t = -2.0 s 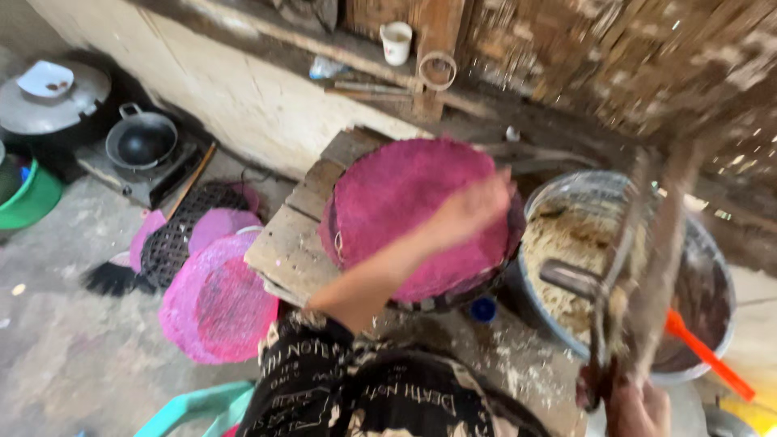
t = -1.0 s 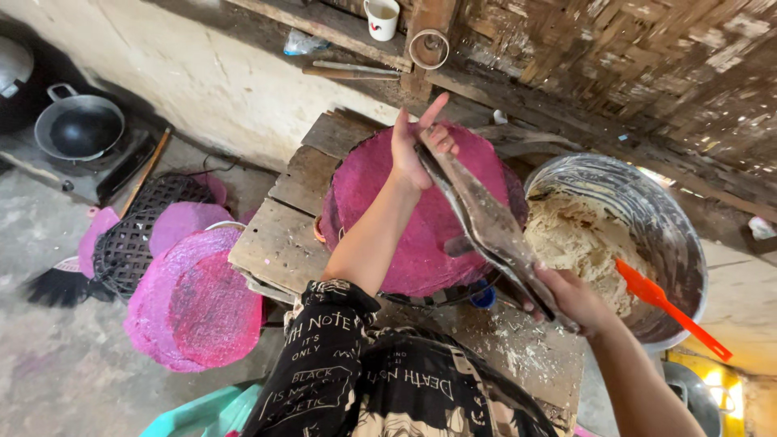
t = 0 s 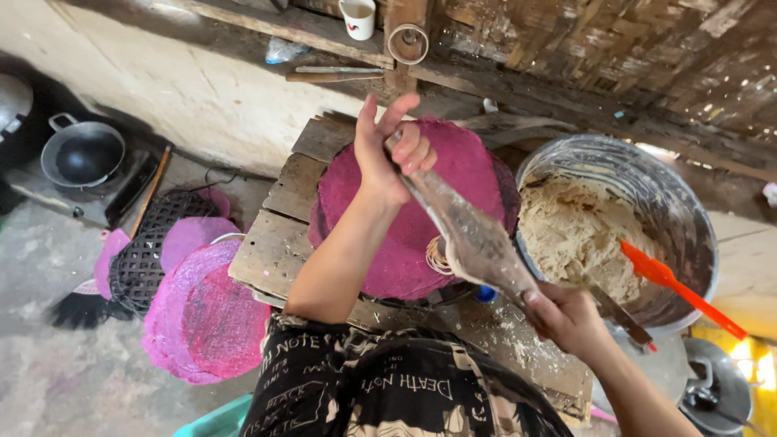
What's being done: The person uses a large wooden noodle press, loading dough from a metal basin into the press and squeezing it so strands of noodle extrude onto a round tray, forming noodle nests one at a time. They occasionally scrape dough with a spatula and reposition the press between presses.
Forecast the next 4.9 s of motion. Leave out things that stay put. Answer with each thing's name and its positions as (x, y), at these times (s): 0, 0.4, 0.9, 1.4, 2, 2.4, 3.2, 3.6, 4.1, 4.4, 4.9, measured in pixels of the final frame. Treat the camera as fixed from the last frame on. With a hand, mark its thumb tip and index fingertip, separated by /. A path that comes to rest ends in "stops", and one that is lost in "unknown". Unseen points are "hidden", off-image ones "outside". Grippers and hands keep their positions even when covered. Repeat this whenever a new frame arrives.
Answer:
wooden noodle press base with metal barrel: (453, 257) (470, 266) (505, 235) (630, 260) (553, 225) (549, 170) (521, 208) (508, 215) (515, 212) (566, 223) (579, 217)
wooden noodle press plunger: (478, 243) (495, 259) (534, 224) (710, 233) (747, 295) (640, 226) (533, 261) (518, 263) (511, 264) (511, 265) (533, 268)
wooden dough spatula: (619, 314) (619, 314) (619, 314) (619, 314) (619, 314) (623, 293) (629, 261) (637, 268) (648, 278) (736, 285) outside
left hand: (370, 102)/(413, 105) (406, 134)/(439, 144) (486, 241)/(514, 205) (601, 266)/(604, 252) (555, 241)/(570, 219) (599, 189)/(605, 165) (524, 225)/(523, 200) (512, 230)/(511, 199) (509, 219)/(514, 195) (545, 219)/(553, 208) (564, 218)/(557, 213)
right hand: (530, 291)/(532, 317) (544, 306)/(545, 328) (570, 290)/(548, 306) (693, 196)/(744, 186) outside (633, 279)/(639, 263) (618, 266)/(624, 271) (588, 262)/(578, 241) (645, 297)/(634, 291) (725, 311)/(704, 294) (693, 252)/(697, 242)

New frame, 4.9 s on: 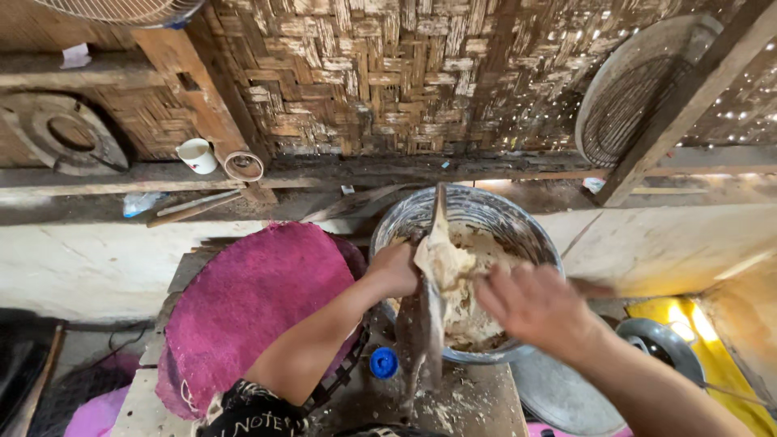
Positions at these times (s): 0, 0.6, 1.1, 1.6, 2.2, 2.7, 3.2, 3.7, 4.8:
wooden noodle press base with metal barrel: (435, 269) (435, 269) (401, 257) (418, 258) (399, 249) (433, 265) (404, 251) (426, 268) (418, 246)
wooden noodle press plunger: (413, 330) (401, 328) (411, 322) (396, 312) (387, 307) (405, 325) (414, 315) (393, 319) (402, 296)
wooden dough spatula: (571, 288) (528, 268) (499, 255) (531, 266) (566, 247) (504, 270) (504, 259) (517, 259) (492, 254)
left hand: (421, 275)/(418, 272) (414, 279)/(415, 271) (412, 249)/(422, 234) (402, 259)/(395, 252) (394, 254)/(390, 246) (417, 271)/(412, 266) (410, 247)/(410, 240) (407, 268)/(410, 257) (413, 243)/(406, 228)
right hand: (492, 279)/(488, 271) (510, 274)/(502, 265) (510, 269)/(517, 260) (541, 270)/(536, 256) (548, 251)/(555, 237) (491, 270)/(485, 265) (516, 271)/(523, 261) (531, 268)/(526, 255) (503, 281)/(506, 276)

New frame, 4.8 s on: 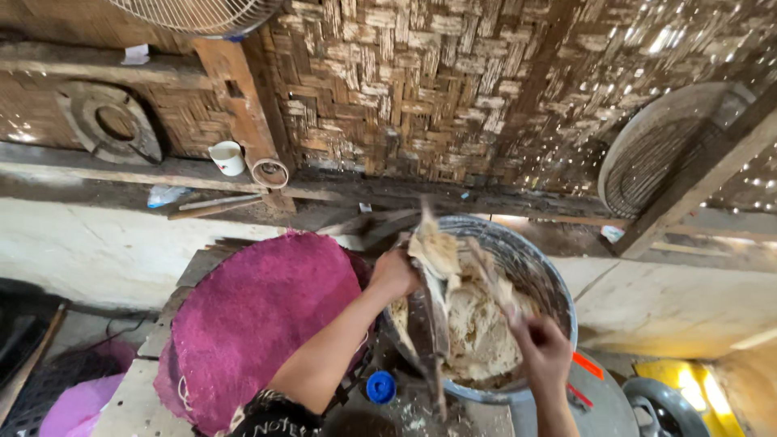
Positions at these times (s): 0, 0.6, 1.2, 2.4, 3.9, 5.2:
wooden noodle press base with metal barrel: (430, 277) (421, 265) (433, 273) (395, 279) (451, 308) (268, 362)
wooden noodle press plunger: (408, 325) (414, 335) (410, 345) (376, 334) (399, 355) (360, 326)
wooden dough spatula: (505, 295) (495, 330) (493, 340) (541, 406) (511, 356) (516, 383)
left hand: (426, 273)/(420, 257) (426, 264)/(425, 254) (433, 281)/(438, 269) (390, 284)/(385, 265) (433, 307)/(436, 291) (289, 378)/(292, 343)
right hand: (513, 325)/(516, 320) (497, 339)/(501, 332) (496, 346)/(499, 339) (560, 427)/(565, 421) (514, 367)/(517, 356) (356, 381)/(379, 286)

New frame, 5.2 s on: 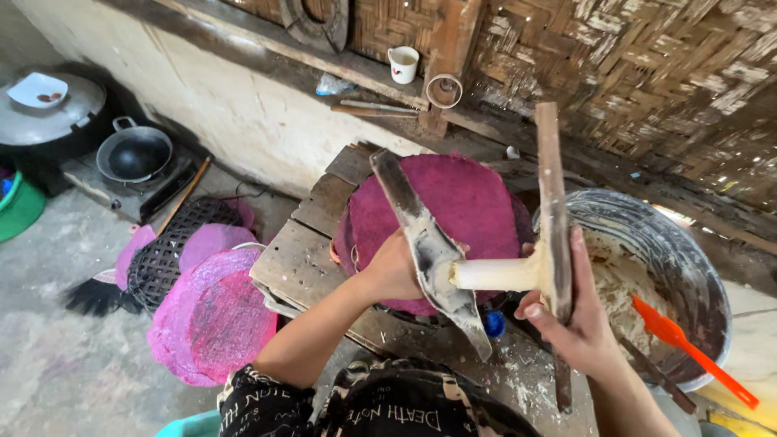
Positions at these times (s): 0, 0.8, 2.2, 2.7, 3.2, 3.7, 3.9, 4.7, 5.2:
wooden noodle press base with metal barrel: (435, 261) (435, 236) (444, 264) (446, 285) (441, 244) (409, 241) (401, 228) (409, 257) (462, 239)
wooden noodle press plunger: (549, 261) (506, 245) (490, 266) (482, 287) (482, 226) (443, 231) (432, 221) (438, 253) (490, 229)
left hand: (449, 282)/(463, 253) (434, 271)/(467, 205) (361, 147)/(394, 158) (374, 172)/(401, 185) (363, 103)/(417, 89) (314, 129)/(359, 115) (292, 106)/(340, 89) (321, 148)/(365, 140) (386, 112)/(431, 103)
right hand: (532, 308)/(581, 231) (538, 330)/(494, 269) (556, 357)/(534, 345) (539, 368)/(522, 349) (544, 301)/(502, 301) (498, 277)/(487, 300) (491, 273)/(488, 293) (490, 306)/(485, 317) (545, 281)/(521, 303)

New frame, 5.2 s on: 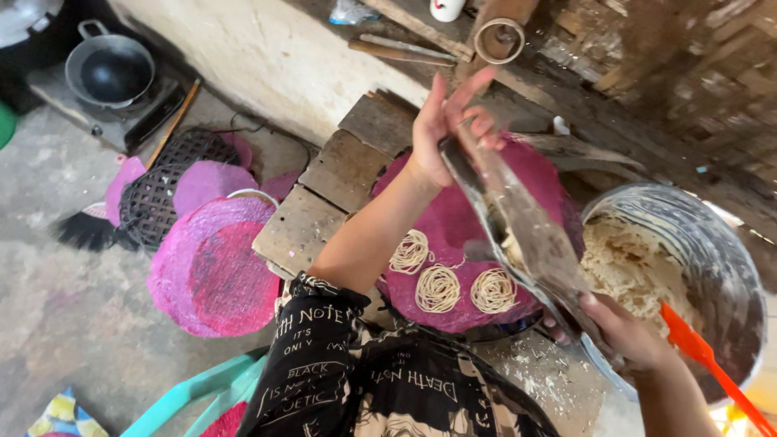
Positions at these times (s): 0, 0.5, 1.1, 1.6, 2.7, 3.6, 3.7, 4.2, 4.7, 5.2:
wooden noodle press base with metal barrel: (501, 243) (496, 234) (469, 238) (505, 255) (556, 268) (552, 263) (558, 271) (494, 289) (362, 325) (356, 340)
wooden noodle press plunger: (538, 237) (535, 234) (504, 242) (540, 260) (593, 281) (582, 271) (584, 270) (492, 239) (316, 317) (296, 323)
left hand: (431, 77)/(492, 70) (427, 66)/(483, 71) (397, 80)/(451, 73) (452, 97)/(502, 94) (522, 104)/(569, 112) (518, 108)/(567, 117) (508, 113)/(559, 124) (500, 261)/(504, 215) (290, 252)/(223, 223) (263, 263)/(197, 212)
right hand: (585, 295)/(550, 308) (573, 295)/(555, 311) (539, 299)/(530, 311) (590, 326)/(559, 316) (624, 336)/(606, 337) (599, 329)/(592, 343) (611, 332)/(593, 339) (559, 287)/(552, 268) (550, 260)/(533, 242) (560, 262)/(546, 247)

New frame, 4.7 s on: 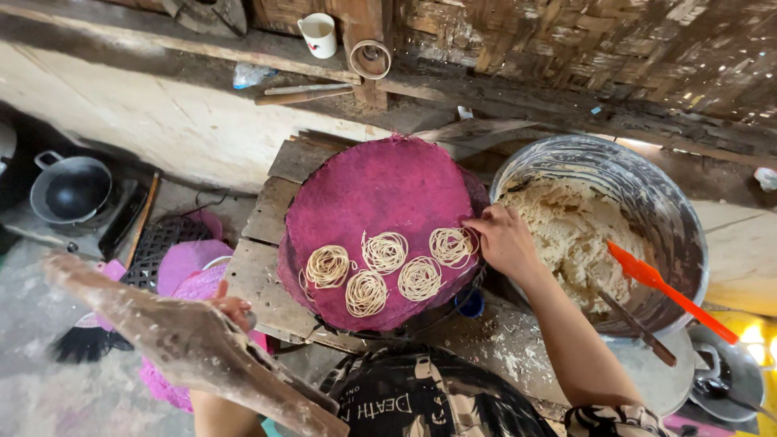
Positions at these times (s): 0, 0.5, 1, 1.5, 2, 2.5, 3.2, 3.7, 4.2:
wooden noodle press base with metal barrel: (249, 340) (252, 357) (256, 358) (262, 357) (250, 362) (413, 253) (558, 287) (470, 265) (423, 257)
wooden noodle press plunger: (194, 344) (182, 355) (194, 350) (200, 347) (196, 357) (431, 235) (679, 316) (696, 341) (601, 272)
left hand: (153, 291)/(63, 281) (125, 307)/(55, 281) (186, 308)/(138, 274) (230, 312)/(193, 276) (257, 313)/(225, 278) (437, 275)/(421, 244) (494, 304)/(503, 294) (472, 283)/(483, 204) (487, 295)/(497, 221)
right hand: (485, 235)/(466, 223) (492, 234)/(475, 224) (494, 233)/(477, 224) (492, 234)/(475, 223) (571, 250)/(573, 231) (567, 252)/(577, 204) (658, 308)/(668, 303) outside (658, 313)/(691, 285)

